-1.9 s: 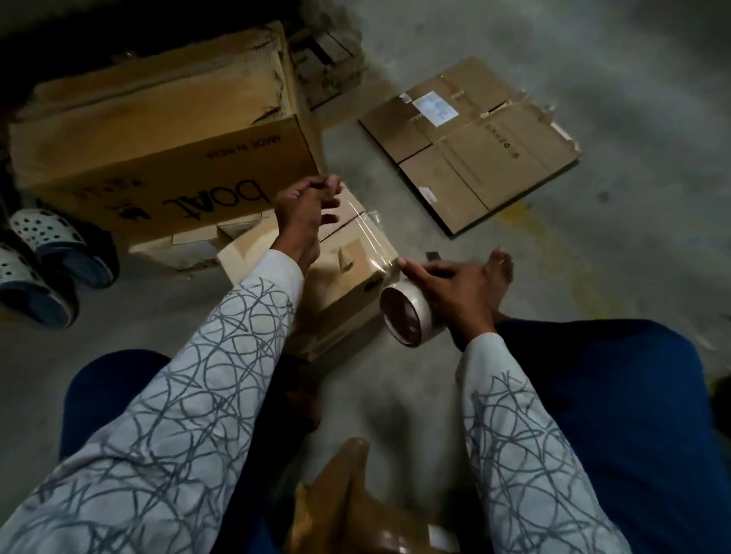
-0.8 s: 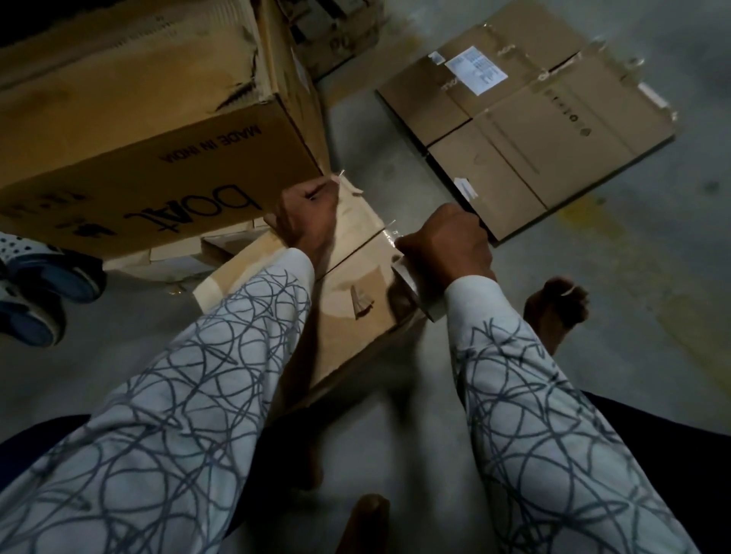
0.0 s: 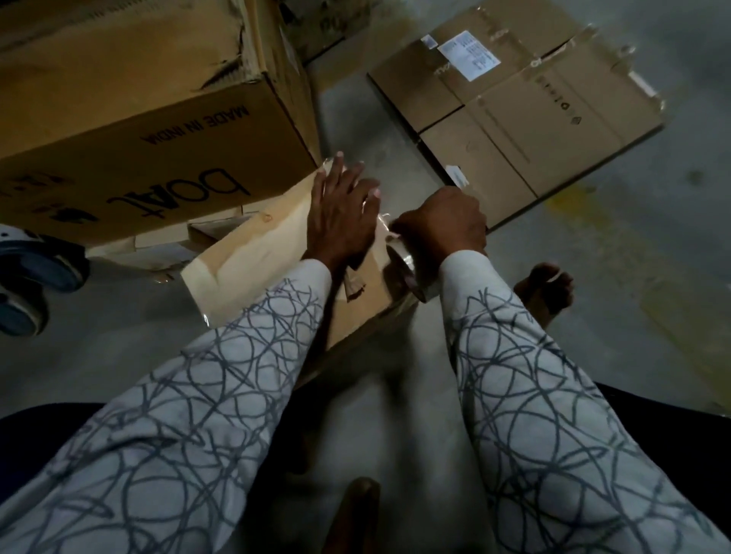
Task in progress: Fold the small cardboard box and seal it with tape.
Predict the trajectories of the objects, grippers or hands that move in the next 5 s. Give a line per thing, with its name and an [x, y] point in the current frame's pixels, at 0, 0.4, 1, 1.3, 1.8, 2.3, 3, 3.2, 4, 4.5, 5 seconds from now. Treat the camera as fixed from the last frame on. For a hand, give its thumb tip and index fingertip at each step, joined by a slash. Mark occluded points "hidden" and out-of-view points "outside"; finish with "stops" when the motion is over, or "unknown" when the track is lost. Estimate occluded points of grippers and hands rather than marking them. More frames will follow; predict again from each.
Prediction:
small pale cardboard box with torn surface: [299, 274] [300, 273] [302, 273] [303, 295] [302, 306] [296, 292] [295, 288] [294, 287] [292, 300] [294, 309] [294, 309]
roll of clear packing tape: [411, 270] [433, 298] [430, 313] [434, 350] [427, 390] [419, 390] [419, 390] [423, 386] [425, 410] [412, 415] [407, 442]
small blue-handled cutter blade: hidden hidden [440, 261] [444, 287] [451, 331] [420, 292] [397, 170] [395, 179] [430, 321] [435, 304] [414, 399]
left hand: [373, 193]/[374, 184] [372, 195]/[380, 190] [371, 206]/[373, 190] [409, 343]/[396, 345] [409, 353]/[421, 361] [401, 354]/[403, 356] [402, 354]/[400, 354] [403, 351]/[401, 345] [412, 362]/[419, 362] [404, 381]/[405, 379] [400, 398]/[403, 408]
right hand: [389, 213]/[416, 215] [414, 243]/[433, 253] [415, 255]/[422, 267] [416, 286]/[429, 300] [408, 327]/[423, 339] [386, 303]/[408, 294] [364, 202]/[383, 196] [368, 214]/[383, 194] [387, 352]/[411, 333] [430, 337]/[424, 319] [434, 406]/[425, 395]

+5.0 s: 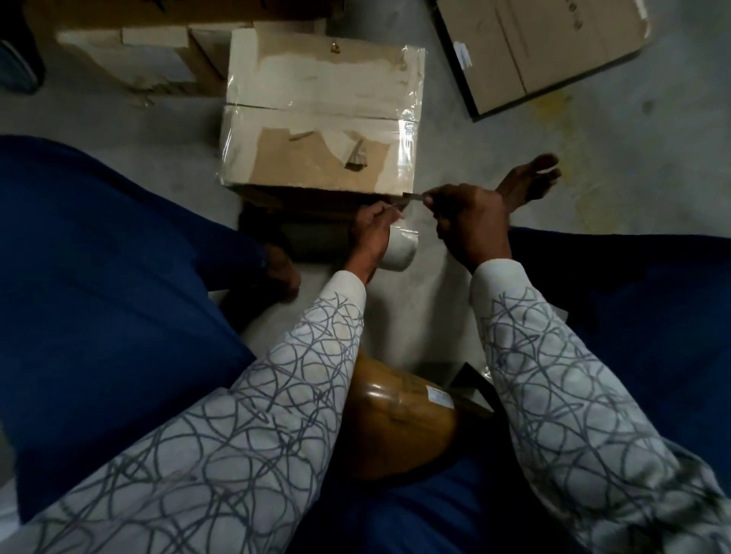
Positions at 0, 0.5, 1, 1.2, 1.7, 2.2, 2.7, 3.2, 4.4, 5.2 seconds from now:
small pale cardboard box with torn surface: [322, 121] [322, 121] [322, 127] [320, 120] [422, 104] [469, 165] [448, 103] [413, 149] [404, 181] [404, 128]
roll of clear packing tape: [397, 247] [390, 249] [255, 207] [246, 187] [266, 181] [286, 233] [297, 214] [296, 240] [329, 244] [301, 201]
small blue-handled cutter blade: [418, 198] [447, 186] hidden hidden hidden hidden hidden hidden hidden hidden
left hand: [397, 214]/[401, 217] [395, 220]/[395, 226] [270, 172]/[217, 153] [261, 154]/[249, 154] [266, 129]/[293, 111] [306, 197]/[317, 192] [320, 179]/[321, 177] [345, 188]/[339, 207] [339, 196]/[332, 214] [304, 134]/[295, 158]
right hand: [434, 201]/[427, 197] [455, 193]/[454, 191] [324, 215]/[315, 174] [379, 155]/[387, 127] [557, 148]/[537, 155] [631, 188]/[557, 201] [553, 176]/[538, 184] [496, 164]/[485, 172] [531, 105]/[505, 125] [483, 160]/[492, 177]

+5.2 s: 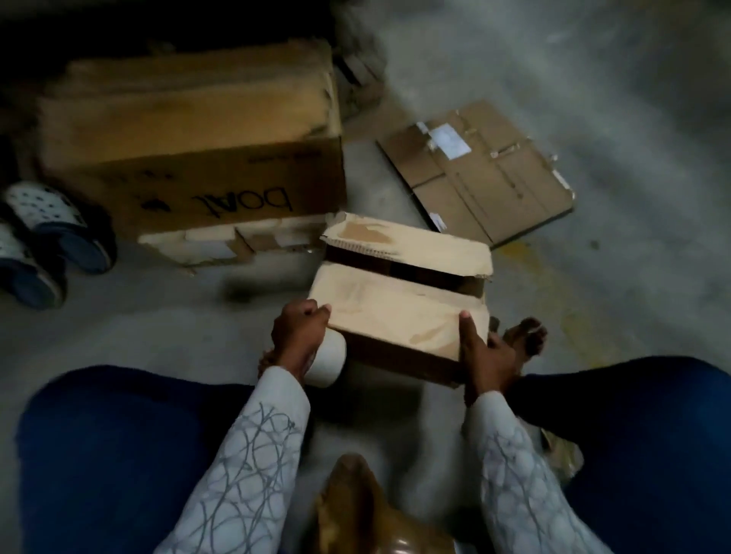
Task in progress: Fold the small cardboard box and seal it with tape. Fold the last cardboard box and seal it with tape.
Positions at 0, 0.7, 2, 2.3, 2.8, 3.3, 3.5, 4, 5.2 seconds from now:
small pale cardboard box with torn surface: [402, 299] [132, 32] [122, 70] stops
roll of clear packing tape: [324, 358] outside [357, 251] [448, 251] [435, 267] [424, 279] [406, 307] [374, 461] [358, 452]
brown cardboard box with white labels: [477, 171] [477, 171] [477, 171] [477, 171] [489, 184] [505, 211] [506, 248] [485, 406] [475, 408]
small blue-handled cutter blade: hidden hidden [417, 245] [472, 268] hidden hidden hidden [505, 392] [547, 421]
left hand: [326, 305]/[319, 325] outside [372, 221]/[355, 231] [439, 230]/[437, 237] [439, 245]/[432, 252] [461, 263]/[449, 263] [443, 295]/[429, 283] [475, 461]/[457, 445] [366, 384]/[366, 395]
right hand: [466, 316]/[477, 325] [78, 60]/[172, 23] [392, 255]/[404, 242] [456, 264]/[457, 263] [464, 228]/[469, 246] [459, 276]/[460, 280] [448, 312]/[438, 343] [466, 377]/[461, 385] [524, 406]/[518, 436]

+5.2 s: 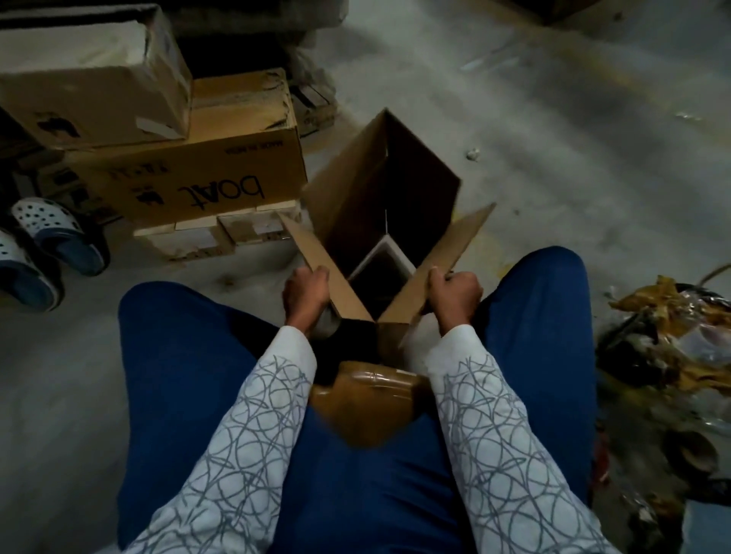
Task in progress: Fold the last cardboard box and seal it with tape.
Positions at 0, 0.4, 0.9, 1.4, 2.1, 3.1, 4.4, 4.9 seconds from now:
roll of clear packing tape: [324, 321] [294, 312] [295, 315] [289, 310] [304, 318] [310, 328] [349, 345] [346, 345]
brown cardboard box with white labels: [383, 234] [362, 237] [334, 233] [335, 227] [351, 242] [366, 259] [367, 253] [358, 256]
left hand: [324, 269]/[326, 280] [293, 251]/[292, 269] [289, 257]/[292, 275] [285, 250]/[288, 267] [345, 275]/[328, 271] [313, 278]/[299, 283] [351, 296]/[317, 277] [359, 296]/[340, 265]
right hand: [434, 269]/[433, 291] [399, 281]/[395, 288] [363, 240]/[374, 243] [417, 220]/[407, 224] [382, 272]/[397, 269] [384, 266]/[400, 246] [393, 250]/[413, 213] [367, 298]/[371, 265]

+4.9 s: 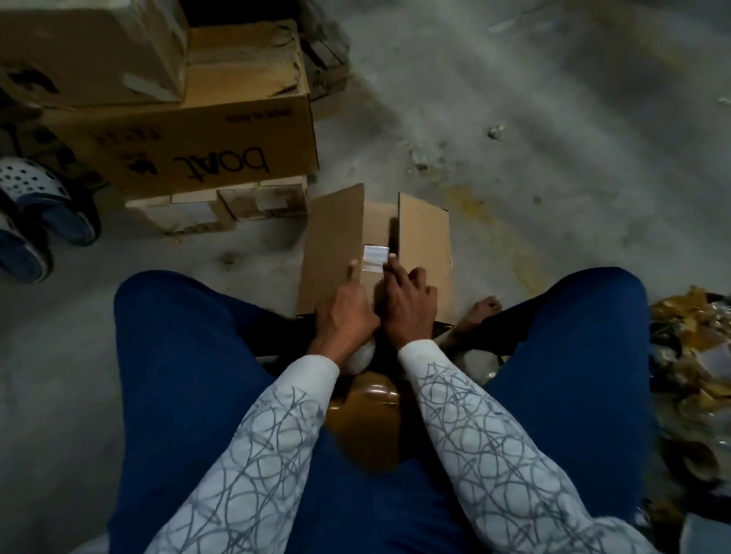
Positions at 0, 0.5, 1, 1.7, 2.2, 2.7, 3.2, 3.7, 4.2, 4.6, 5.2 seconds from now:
roll of clear packing tape: [359, 354] [352, 314] [309, 362] [331, 412] [354, 372] [336, 324] [327, 302] [295, 256] [289, 278] [307, 313] [273, 276]
brown cardboard box with white labels: [377, 257] [407, 252] [377, 276] [366, 265] [376, 263] [377, 281] [372, 284] [363, 278] [356, 271] [362, 267] [355, 270]
left hand: [375, 302]/[355, 264] [384, 282]/[373, 284] [363, 323]/[345, 338] [374, 349]/[350, 367] [368, 313]/[365, 332] [333, 282]/[336, 287] [333, 256]/[342, 259] [288, 212]/[295, 207] [305, 232]/[309, 230] [336, 285]/[346, 290] [287, 231]/[284, 237]
right hand: [383, 301]/[389, 265] [458, 298]/[488, 257] [420, 281]/[432, 265] [366, 238]/[382, 171] [370, 242]/[385, 177] [400, 322]/[401, 283] [446, 308]/[476, 247] [404, 351]/[412, 290] [399, 314]/[402, 292] [396, 310]/[386, 280] [395, 302]/[391, 271]

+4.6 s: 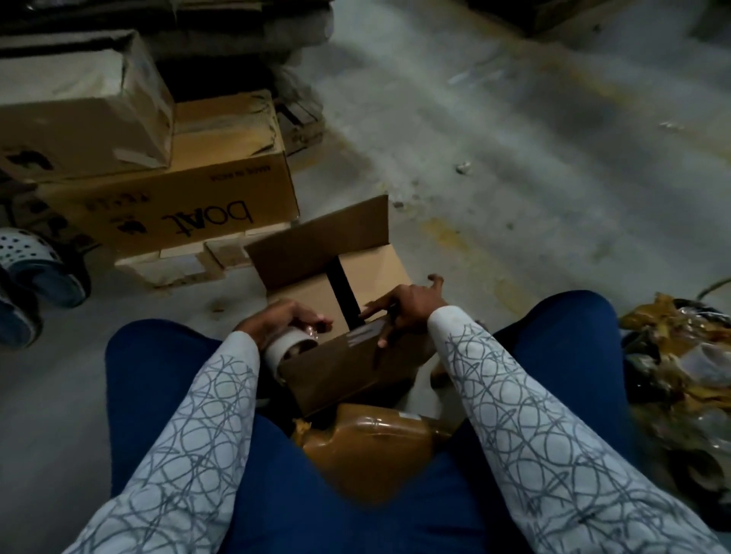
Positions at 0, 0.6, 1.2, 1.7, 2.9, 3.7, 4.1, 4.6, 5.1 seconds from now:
roll of clear packing tape: [291, 352] [256, 319] [293, 359] [289, 358] [326, 274] [332, 269] [327, 265] [331, 248] [335, 256]
brown cardboard box with white labels: [340, 303] [335, 307] [348, 324] [350, 324] [376, 247] [371, 237] stops
small blue-handled cutter blade: hidden [378, 293] hidden hidden [412, 237] [399, 228] [396, 229] [392, 211] [392, 211]
left hand: [318, 323]/[328, 326] [267, 276]/[265, 281] [304, 324]/[295, 333] [303, 331]/[290, 335] [315, 253]/[311, 258] [351, 247]/[344, 249] [346, 242]/[344, 247] [340, 227]/[332, 228] [342, 232]/[340, 238]
right hand: [375, 341]/[365, 314] [376, 334]/[370, 305] [379, 314]/[428, 298] [401, 297]/[417, 308] [408, 249]/[408, 236] [404, 237]/[411, 239] [391, 253]/[398, 238] [321, 258]/[332, 249] [327, 265]/[329, 258]

